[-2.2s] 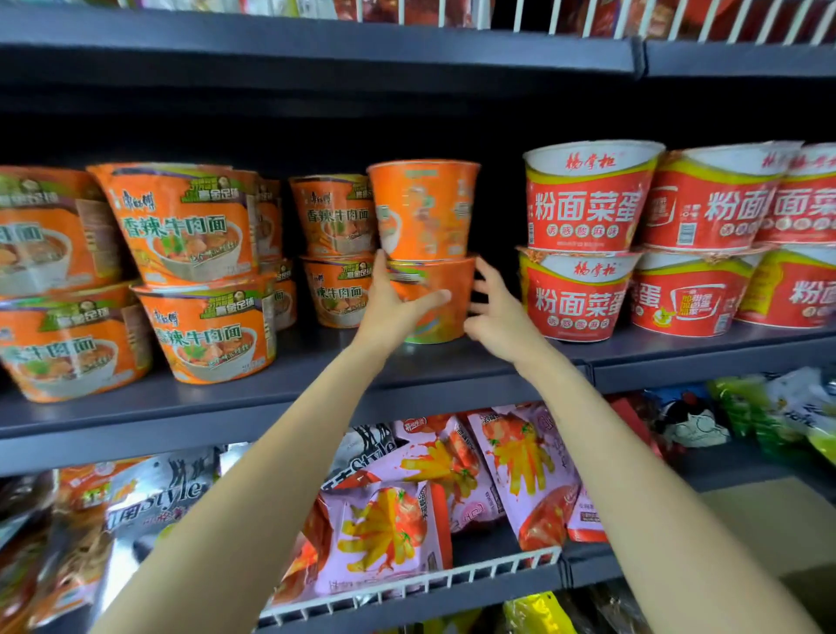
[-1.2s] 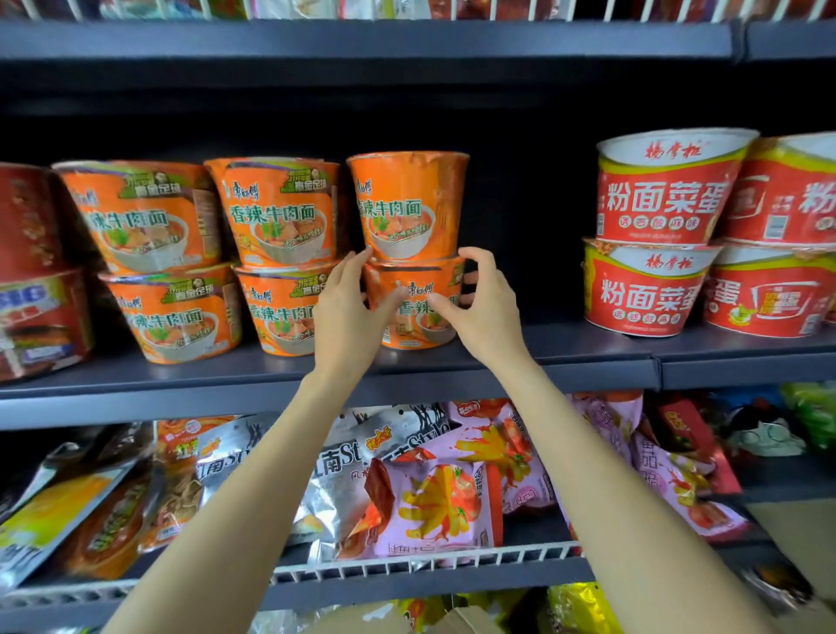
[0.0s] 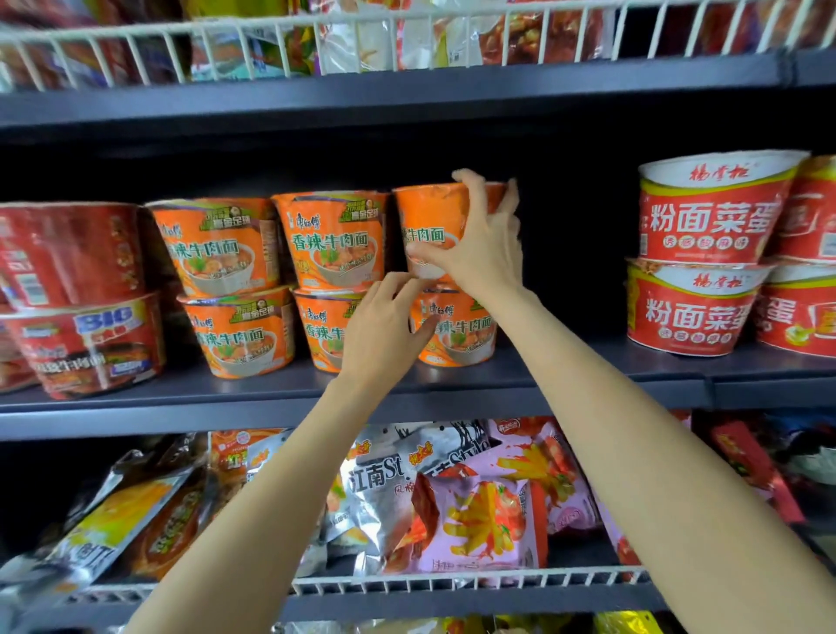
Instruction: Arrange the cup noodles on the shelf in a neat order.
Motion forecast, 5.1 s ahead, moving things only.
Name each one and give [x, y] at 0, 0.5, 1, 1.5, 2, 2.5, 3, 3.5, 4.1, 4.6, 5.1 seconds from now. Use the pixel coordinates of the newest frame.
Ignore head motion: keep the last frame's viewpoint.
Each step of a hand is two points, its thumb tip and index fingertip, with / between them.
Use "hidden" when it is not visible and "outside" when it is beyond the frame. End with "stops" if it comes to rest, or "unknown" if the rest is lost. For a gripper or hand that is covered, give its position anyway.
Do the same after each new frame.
orange noodle cup: [447, 229] [471, 228] [454, 231] [454, 232] [450, 240] stops
red and white noodle cup: [713, 209] [713, 209] [713, 209] [713, 209] [713, 209] [713, 209] [713, 209] [713, 209] [721, 211] [737, 206] [706, 206]
red and white noodle cup: [692, 309] [692, 309] [692, 309] [692, 309] [692, 309] [692, 309] [692, 309] [692, 309] [709, 318] [727, 313] [696, 304]
left hand: [435, 316]/[426, 284] [457, 326]/[427, 282] [452, 336]/[420, 284] [445, 328]/[414, 277] [456, 385]/[430, 336] [446, 362]/[416, 364] [517, 283]/[524, 275] [722, 252]/[632, 236] [745, 255]/[629, 237] [737, 265]/[642, 246] [712, 263]/[629, 242]
right hand: [408, 245]/[455, 173] [440, 242]/[532, 170] [431, 246]/[514, 178] [446, 268]/[518, 204] [457, 327]/[497, 271] [465, 324]/[503, 275] [697, 273]/[691, 262] [751, 294]/[770, 249] [756, 237]/[753, 226] [778, 230]/[764, 218] [726, 284]/[746, 243]

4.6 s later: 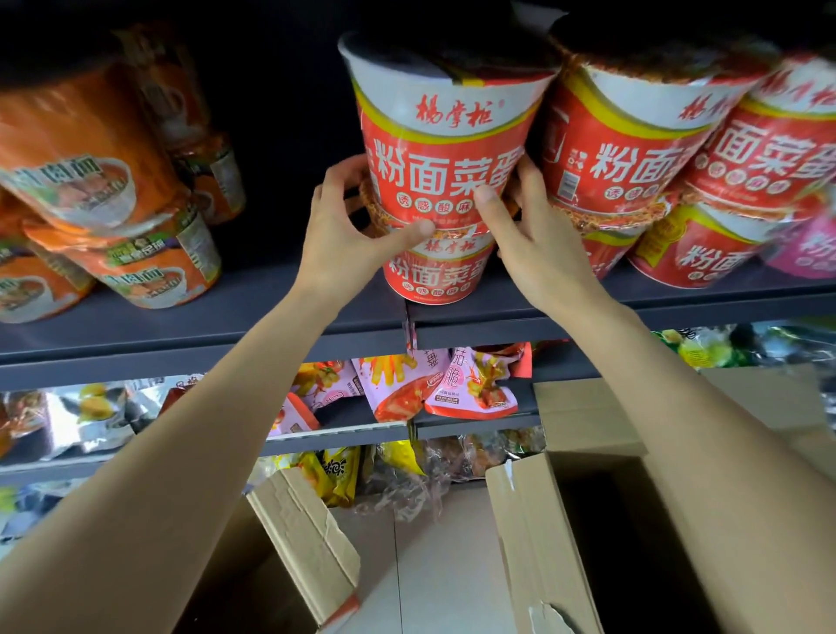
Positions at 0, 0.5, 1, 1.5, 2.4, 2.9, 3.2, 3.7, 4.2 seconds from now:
red and white noodle cup: [444, 137] [432, 116] [432, 80] [440, 82] [444, 84] [506, 73] stops
red and white noodle cup: [436, 264] [426, 239] [427, 192] [424, 191] [431, 192] [482, 173] stops
red and white noodle cup: [634, 137] [634, 137] [634, 137] [634, 137] [634, 137] [623, 128] [610, 129] [550, 140] [553, 136]
red and white noodle cup: [607, 244] [607, 244] [607, 244] [607, 244] [607, 244] [576, 251] [559, 252] [521, 265] [530, 264]
left hand: [434, 223]/[367, 161] [433, 200]/[371, 139] [424, 146]/[375, 121] [423, 126]/[363, 96] [431, 148]/[385, 120] [639, 221]/[536, 153] [613, 232]/[528, 175] [562, 218]/[478, 174] [585, 211]/[481, 174]
right hand: [480, 184]/[508, 136] [452, 223]/[492, 162] [446, 228]/[450, 156] [439, 191]/[470, 115] [434, 213]/[451, 141] [649, 246]/[674, 199] [616, 250]/[648, 185] [590, 211]/[611, 158] [577, 214]/[601, 156]

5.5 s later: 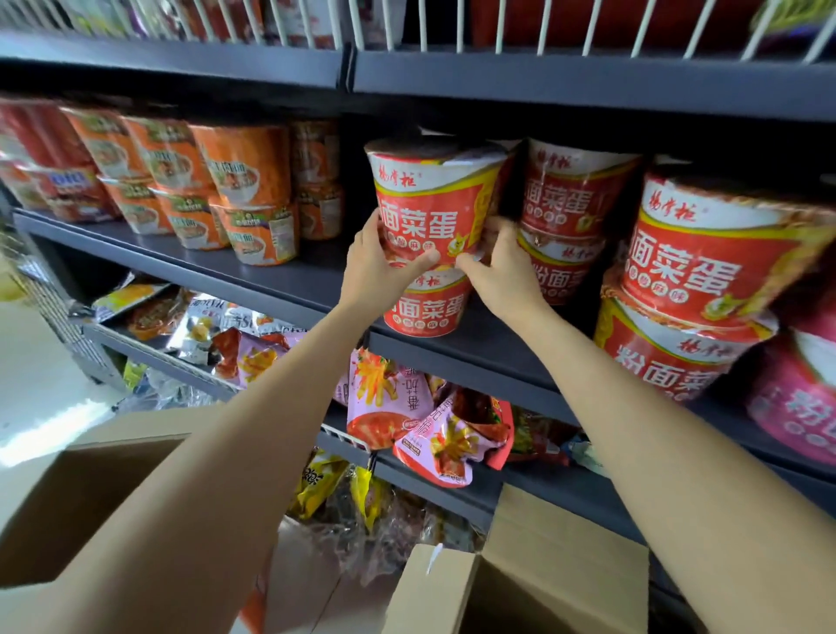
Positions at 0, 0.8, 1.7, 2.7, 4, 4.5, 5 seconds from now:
red and white noodle cup: [559, 265] [559, 265] [559, 265] [535, 265] [553, 275] stops
left hand: [441, 250]/[388, 208] [418, 258]/[357, 218] [446, 281]/[351, 217] [507, 312]/[510, 297] [543, 271]/[545, 243] [547, 240]/[542, 239] [537, 261]/[534, 242]
right hand: [451, 254]/[482, 220] [414, 237]/[497, 177] [459, 259]/[498, 215] [560, 277]/[558, 250] [570, 212]/[586, 140] [577, 187]/[606, 133] [555, 185]/[587, 136]

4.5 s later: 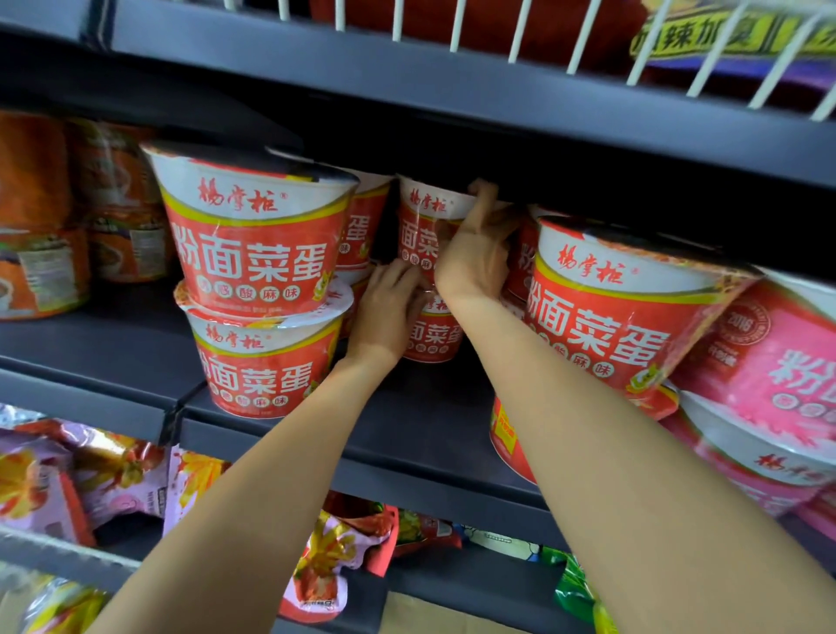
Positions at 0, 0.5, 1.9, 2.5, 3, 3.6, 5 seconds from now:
red and white noodle cup: [438, 231] [440, 228] [466, 240] stops
red and white noodle cup: [614, 314] [614, 314] [656, 312] [523, 289] [437, 263] [448, 272] [443, 271]
red and white noodle cup: [513, 442] [513, 442] [637, 457] [500, 434] [418, 394] [424, 406] [423, 394]
left hand: [424, 291]/[419, 289] [415, 314]/[411, 292] [675, 477]/[551, 357] [463, 430]/[434, 336] [336, 401]/[367, 326] [359, 383]/[388, 336] [428, 358]/[378, 276]
right hand: [453, 233]/[478, 179] [429, 229]/[459, 181] [596, 449]/[677, 372] [487, 413]/[560, 342] [424, 384]/[476, 322] [411, 377]/[483, 316] [460, 328]/[535, 260]

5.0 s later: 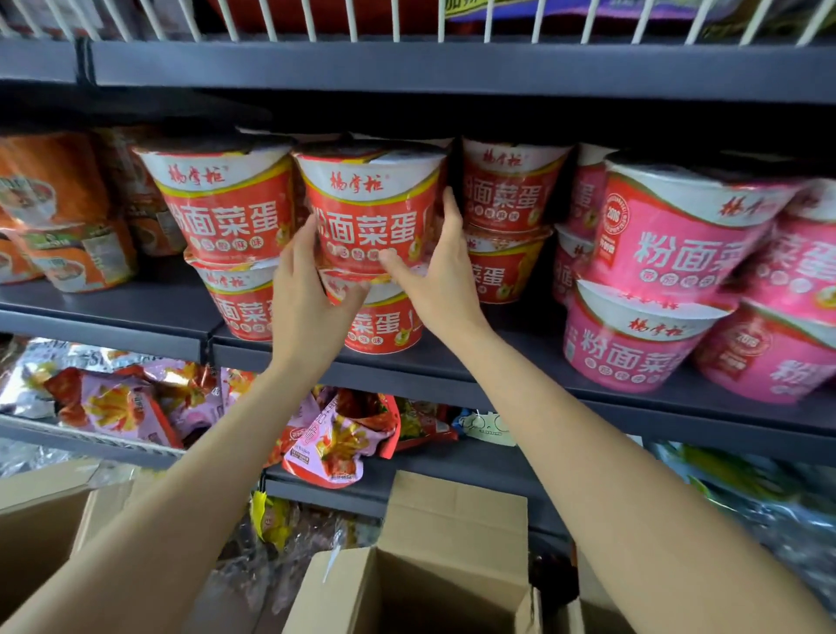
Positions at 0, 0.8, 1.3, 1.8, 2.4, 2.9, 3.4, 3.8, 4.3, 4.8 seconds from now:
red and white noodle cup: [509, 186] [518, 188] [515, 187] [515, 186] [513, 184] [518, 185] [587, 183] stops
red and white noodle cup: [499, 265] [508, 265] [505, 272] [509, 268] [517, 261] stops
pink and white noodle cup: [682, 231] [682, 231] [682, 231] [682, 231] [682, 231] [682, 231] [682, 231] [670, 232] [654, 233] [607, 225]
pink and white noodle cup: [637, 337] [637, 337] [637, 337] [637, 337] [637, 337] [637, 337] [637, 337] [624, 349] [622, 350] [580, 341]
left hand: [364, 277]/[318, 220] [491, 272]/[478, 218] [486, 257]/[486, 246] [483, 259]/[489, 223] [497, 209]/[479, 174] [488, 226]/[480, 184] [598, 306]/[572, 279] [641, 300]/[582, 258] [634, 265]/[582, 208] [596, 299]/[548, 253]
right hand: [382, 251]/[443, 189] [532, 296]/[522, 278] [524, 249]/[520, 259] [526, 254]/[515, 265] [506, 210]/[554, 156] [505, 209]/[559, 154] [754, 334]/[734, 313] [674, 329]/[700, 286] [667, 298]/[728, 220] [626, 328]/[664, 260]

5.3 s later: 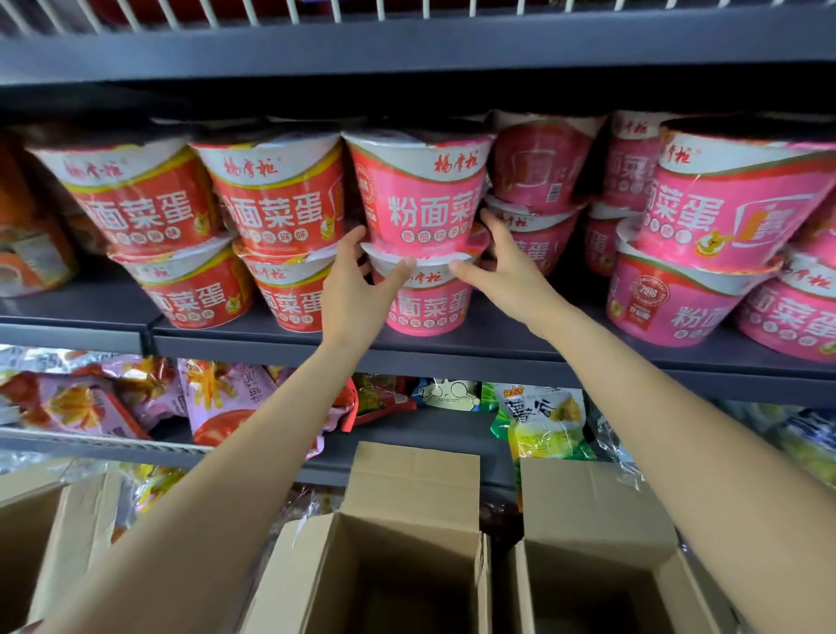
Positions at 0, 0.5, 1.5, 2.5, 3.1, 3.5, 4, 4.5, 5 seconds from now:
pink and white noodle cup: [539, 159] [539, 159] [539, 159] [539, 159] [544, 159] [543, 161] [545, 160] [554, 162] [565, 154]
left hand: [410, 253]/[361, 225] [386, 239]/[364, 187] [387, 235]/[363, 184] [377, 266]/[367, 221] [520, 267]/[524, 213] [532, 248]/[528, 242] [544, 196]/[518, 157] [555, 188]/[517, 154] [594, 169]/[523, 157]
right hand: [444, 261]/[473, 208] [440, 236]/[488, 158] [448, 259]/[488, 183] [464, 265]/[494, 202] [557, 205]/[548, 208] [597, 202]/[585, 207] [566, 181]/[573, 156] [572, 204]/[599, 152] [592, 239]/[616, 159]

